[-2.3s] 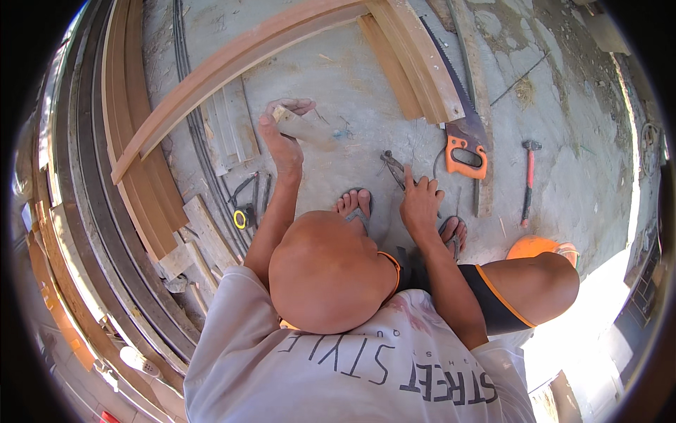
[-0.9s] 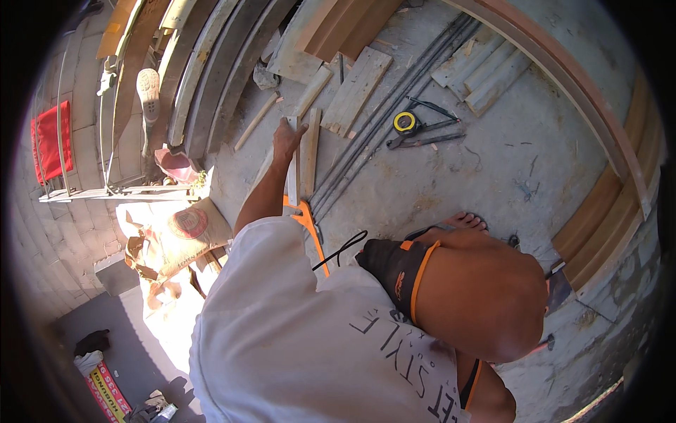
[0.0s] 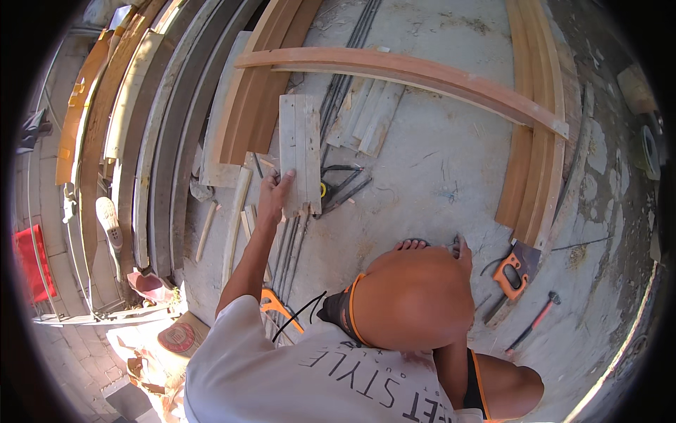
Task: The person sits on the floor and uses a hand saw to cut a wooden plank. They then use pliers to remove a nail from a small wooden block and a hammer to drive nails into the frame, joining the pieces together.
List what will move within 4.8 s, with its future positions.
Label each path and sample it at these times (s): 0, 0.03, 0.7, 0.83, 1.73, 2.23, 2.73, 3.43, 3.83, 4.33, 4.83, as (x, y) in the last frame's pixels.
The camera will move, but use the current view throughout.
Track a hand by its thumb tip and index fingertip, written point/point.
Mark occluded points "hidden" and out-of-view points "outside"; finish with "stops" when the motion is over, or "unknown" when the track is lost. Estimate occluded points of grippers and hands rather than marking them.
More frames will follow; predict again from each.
pale weathered wooden plank: (300, 154) (312, 148) (558, 185) (555, 180) (558, 185) (558, 188) (560, 186) (557, 195) (558, 207) (557, 202) (561, 193)
pliers with dark blue handles: hidden hidden (459, 267) (459, 267) (459, 267) (459, 267) (459, 267) (455, 262) (449, 246) (476, 274) hidden
left hand: (291, 173)/(288, 170) (299, 166)/(300, 164) (540, 194)/(535, 186) (540, 189)/(534, 180) (541, 188)/(531, 172) (541, 189)/(529, 169) (540, 191)/(547, 144) (538, 189)/(548, 141) (541, 191)/(553, 149) (542, 192)/(554, 150) (537, 189)/(551, 148)
right hand: (427, 258)/(432, 250) (429, 250)/(435, 241) (548, 235)/(552, 223) (548, 228)/(551, 217) (549, 228)/(553, 216) (549, 226)/(553, 214) (550, 230)/(554, 217) (464, 252)/(466, 250) (437, 248)/(447, 247) (459, 241)/(465, 236) (460, 243)/(460, 239)

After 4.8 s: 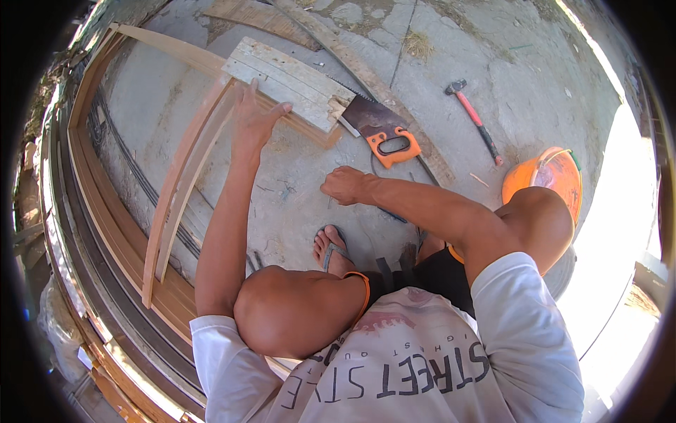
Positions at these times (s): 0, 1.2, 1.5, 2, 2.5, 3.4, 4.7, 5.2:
hammer with red handle: (472, 116) (472, 116) (472, 116) (472, 116) (472, 116) (472, 116) (468, 107) (379, 122)
left hand: (289, 106)/(255, 79) (309, 121)/(305, 113) (311, 121)/(307, 117) (311, 121)/(305, 122) (316, 122)/(309, 117) (308, 122)/(304, 117) (312, 126)/(313, 119) (314, 126)/(316, 119)
right hand: (341, 191)/(339, 189) (307, 114)/(299, 110) (331, 107)/(326, 95) (361, 109)/(366, 96) (335, 105)/(335, 86) (329, 106)/(328, 84) (471, 121)/(474, 126) (419, 155)/(422, 143)

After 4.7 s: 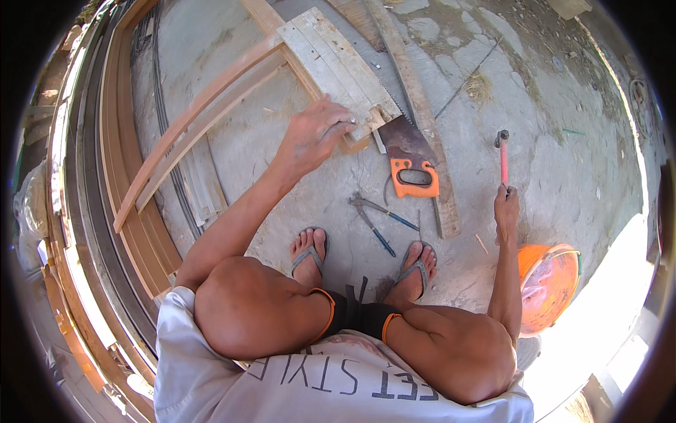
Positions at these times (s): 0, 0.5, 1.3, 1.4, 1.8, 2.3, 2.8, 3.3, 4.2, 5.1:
hammer with red handle: (504, 169) (413, 154) (397, 144) (388, 144) (391, 144) (395, 149) (396, 155) (462, 181) (454, 168) (339, 27)
left hand: (344, 127)/(348, 120) (346, 127)/(351, 121) (327, 109)/(327, 95) (323, 91)/(306, 77) (325, 60)/(310, 70) (329, 58)/(308, 68) (331, 61)/(306, 71) (326, 149)/(310, 143) (286, 153)/(285, 150) (285, 25)/(284, 24)
right hand: (501, 185)/(501, 190) (440, 204)/(448, 192) (425, 189)/(437, 172) (425, 190)/(438, 171) (427, 188)/(434, 181) (440, 190)/(453, 195) (434, 190)/(444, 198) (465, 219)/(460, 226) (447, 208)/(450, 213) (385, 78)/(401, 92)

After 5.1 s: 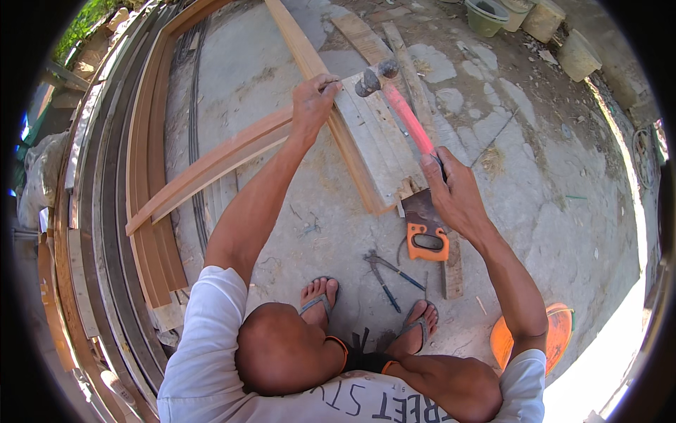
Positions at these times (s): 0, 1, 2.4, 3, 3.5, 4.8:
hammer with red handle: (408, 116) (359, 57) (508, 250) (503, 229) stops
hand saw with orange handle: (423, 211) (423, 211) (423, 211) (415, 189) (488, 103) (407, 151)
left hand: (337, 84)/(335, 81) (370, 130)/(353, 129) (353, 102)/(328, 92) (340, 85)/(318, 82) (337, 88)/(313, 82) (348, 90)/(314, 80)
right hand: (424, 157)/(432, 168) (386, 102)/(405, 108) (460, 273)/(472, 257) (419, 255)/(421, 243) (512, 196)/(519, 191) (443, 252)/(447, 254)

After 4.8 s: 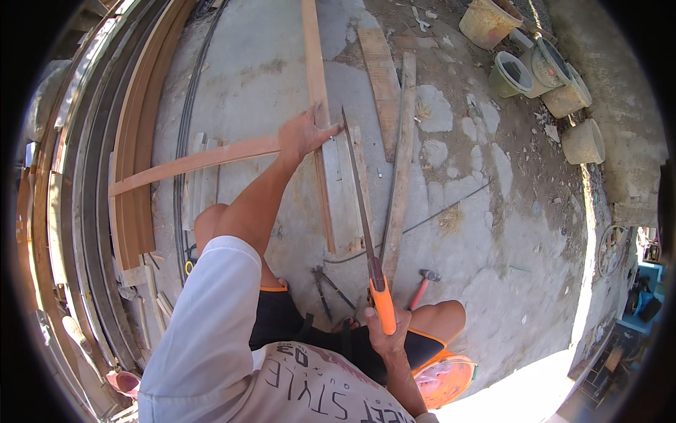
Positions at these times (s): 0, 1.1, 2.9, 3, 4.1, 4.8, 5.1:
pale weathered wooden plank: (345, 188) (342, 173) (356, 173) (358, 172) (351, 191) stops
hand saw with orange handle: (365, 227) (359, 191) (366, 172) (367, 169) (364, 215) (357, 145) (364, 243)
left hand: (342, 131)/(316, 104) (320, 119)/(310, 109) (342, 121)/(334, 124) (339, 121)/(331, 124) (329, 120)/(318, 126) stops
right hand: (367, 306)/(371, 306) (349, 228)/(353, 237) (388, 222)/(386, 214) (387, 222)/(385, 214) (377, 294)/(377, 281) (369, 214)/(368, 213) (378, 326)/(377, 312)

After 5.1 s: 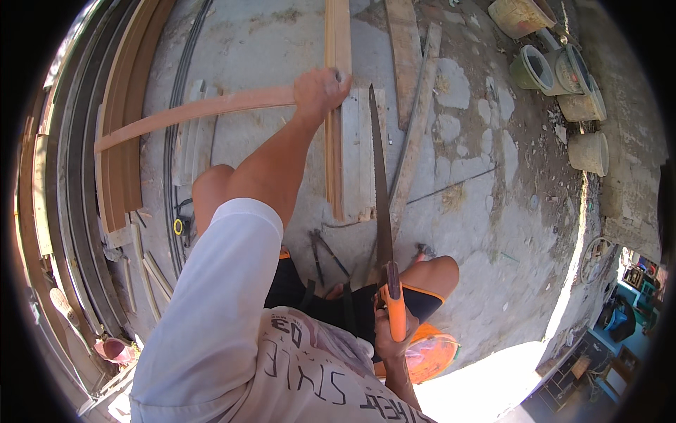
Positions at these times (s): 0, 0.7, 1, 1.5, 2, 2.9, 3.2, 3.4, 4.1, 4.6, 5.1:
hand saw with orange handle: (383, 217) (386, 123) (384, 211) (385, 195) (384, 151) (384, 131) (386, 198) (389, 190) (383, 118) (384, 144) (386, 164)
right hand: (381, 302)/(382, 287) (386, 199)/(385, 205) (385, 291)/(382, 289) (383, 275)/(384, 266) (384, 228)/(384, 229) (389, 216)/(388, 218) (383, 282)/(385, 270) (386, 269)/(387, 260) (385, 188)/(388, 198) (383, 223)/(383, 226) (386, 243)/(385, 241)

